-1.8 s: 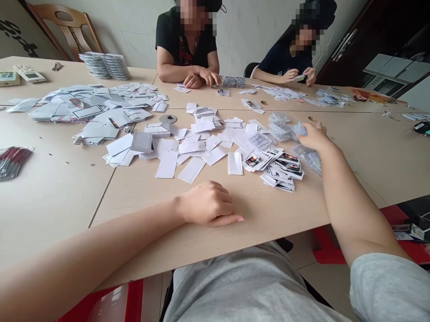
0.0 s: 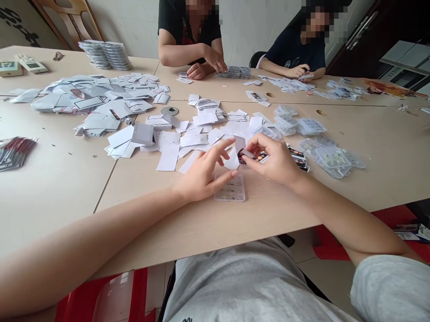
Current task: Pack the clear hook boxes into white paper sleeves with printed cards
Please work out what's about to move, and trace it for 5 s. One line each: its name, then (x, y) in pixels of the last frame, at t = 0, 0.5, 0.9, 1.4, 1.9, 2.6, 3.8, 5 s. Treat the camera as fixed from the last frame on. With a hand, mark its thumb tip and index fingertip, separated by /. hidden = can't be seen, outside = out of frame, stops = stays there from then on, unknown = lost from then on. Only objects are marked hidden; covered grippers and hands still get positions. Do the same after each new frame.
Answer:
black printed sticker label: (246, 155) (233, 160) (233, 159) (234, 159) (238, 159) (239, 151) (240, 153) (254, 143)
left hand: (236, 175)/(235, 145) (230, 171)/(231, 158) (224, 169)/(230, 162) (225, 164)/(220, 168) (227, 161)/(218, 169) (228, 162)/(223, 163) (221, 164)/(221, 168) (239, 204)/(243, 181)
right hand: (246, 158)/(249, 154) (239, 162)/(244, 158) (238, 161)/(244, 156) (237, 165)/(245, 160) (241, 163)/(248, 159) (239, 155)/(245, 150) (241, 158)/(249, 155) (253, 141)/(254, 142)

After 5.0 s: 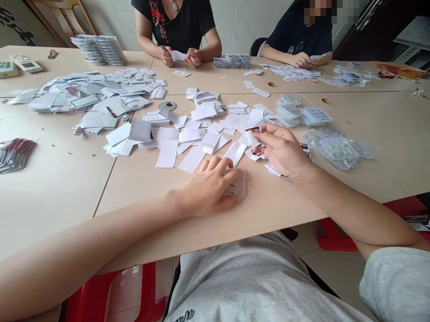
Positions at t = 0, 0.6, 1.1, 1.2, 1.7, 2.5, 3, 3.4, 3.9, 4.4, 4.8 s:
clear plastic hook box: (233, 183) (231, 173) (231, 173) (231, 173) (230, 172) (231, 159) (230, 158) (229, 157) (228, 160) stops
black printed sticker label: (253, 136) (230, 149) (231, 154) (231, 154) (228, 160) (229, 148) stops
left hand: (240, 200)/(243, 176) (228, 152)/(211, 165) (226, 155)/(214, 168) (226, 157)/(215, 169) (223, 164)/(214, 172) (223, 151)/(216, 162) (226, 152)/(216, 162) (226, 150)/(218, 156) (223, 152)/(213, 159) stops
right hand: (253, 135)/(254, 136) (237, 155)/(234, 149) (237, 153)/(240, 156) (237, 153)/(240, 158) (235, 157)/(237, 162) (238, 149)/(242, 153) (237, 149)/(242, 154) (237, 148)/(243, 154) (237, 148)/(247, 159) (238, 149)/(249, 159) (238, 148)/(251, 159)

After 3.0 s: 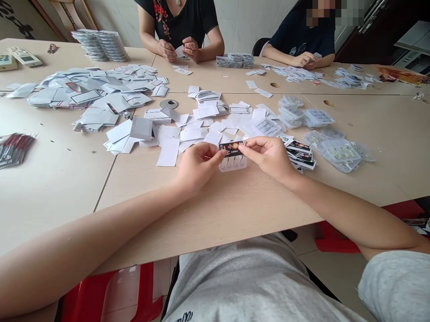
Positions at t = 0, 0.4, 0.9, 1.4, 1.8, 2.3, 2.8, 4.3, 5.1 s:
right hand: (239, 149)/(244, 154) (240, 148)/(246, 154) (240, 148)/(249, 159) (240, 149)/(252, 159) stops

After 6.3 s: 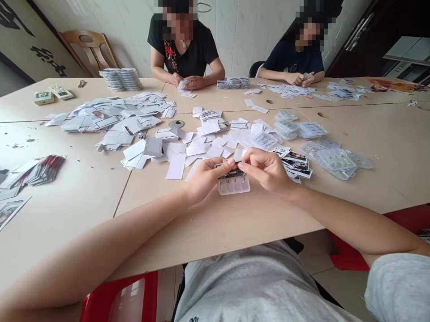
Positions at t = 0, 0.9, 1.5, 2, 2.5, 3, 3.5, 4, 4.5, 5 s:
clear plastic hook box: (233, 182) (237, 169) (252, 93) hidden hidden hidden hidden hidden hidden hidden
clear plastic hook box: (312, 130) (312, 130) (312, 130) (310, 129) (318, 118) (234, 183) (228, 203) stops
black printed sticker label: (231, 171) (236, 160) (257, 93) hidden hidden hidden hidden hidden hidden hidden
black printed sticker label: hidden hidden (266, 161) (266, 161) (266, 161) (266, 161) (262, 161) (260, 163) (268, 135) (235, 165)
white sticker backing paper: hidden hidden hidden hidden hidden hidden hidden hidden (269, 127) (236, 165)
left hand: (236, 161)/(235, 173) (231, 165)/(230, 175) (229, 160)/(231, 168) (237, 171)/(234, 177) (237, 171)/(234, 176) (234, 179)/(233, 164) (244, 194)/(237, 175) (236, 176)/(232, 173) (233, 175)/(230, 171) (238, 171)/(228, 168)
right hand: (242, 167)/(262, 176) (245, 154)/(245, 168) (271, 125)/(266, 128) (306, 127)/(314, 117) (317, 120)/(317, 117) (251, 173)/(241, 156) (252, 170)/(256, 165) (258, 167)/(248, 162) (267, 137)/(273, 137) (235, 176)/(227, 164)

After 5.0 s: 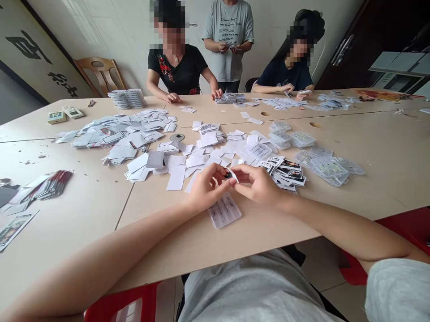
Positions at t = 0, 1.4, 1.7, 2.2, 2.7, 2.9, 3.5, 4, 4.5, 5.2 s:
black printed sticker label: (230, 175) (229, 173) (229, 174) (230, 168) (229, 174) (229, 178) (233, 188) (231, 188) (230, 184) (221, 182)
white sticker backing paper: (233, 175) (234, 175) (234, 175) (238, 172) (237, 181) (237, 184) (237, 194) (233, 196) (231, 187) (228, 183)
left hand: (235, 180)/(226, 178) (226, 178)/(225, 182) (226, 178)/(225, 181) (225, 173)/(221, 167) (226, 172)/(225, 167) (226, 173)/(222, 170) (226, 180)/(227, 181) (226, 186)/(230, 188) (224, 189)/(230, 185) (225, 181)/(220, 181)
right hand: (232, 186)/(225, 174) (234, 175)/(233, 182) (235, 174)/(234, 182) (241, 170)/(240, 171) (241, 175)/(236, 171) (242, 168)/(235, 169) (232, 175)/(236, 183) (235, 172)/(240, 178) (238, 167)/(242, 172) (231, 182)/(230, 178)

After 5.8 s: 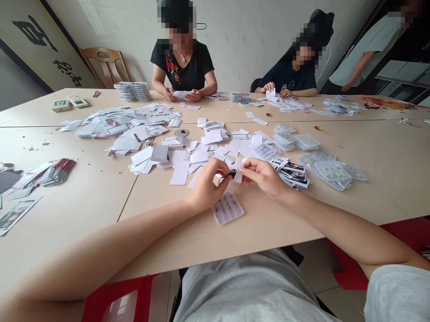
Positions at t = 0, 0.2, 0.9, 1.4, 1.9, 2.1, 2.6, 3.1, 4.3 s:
black printed sticker label: (230, 174) (231, 170) (235, 163) (223, 164) (232, 173) (234, 173) (238, 174) (239, 169) (261, 153)
white sticker backing paper: (237, 176) (238, 174) (243, 162) (245, 149) (239, 150) stops
left hand: (229, 177)/(227, 175) (228, 174)/(222, 163) (230, 165)/(223, 172) (225, 167)/(218, 170) (234, 173)/(219, 181) (235, 175)/(225, 180) (237, 179)/(231, 183) (232, 176)/(226, 182) (240, 215)/(224, 186)
right hand: (239, 170)/(240, 174) (241, 167)/(242, 171) (249, 160)/(251, 162) (260, 149)/(264, 140) (241, 174)/(242, 178) (243, 173)/(241, 178) (241, 173)/(238, 177) (241, 168)/(241, 172) (260, 155)/(260, 157)

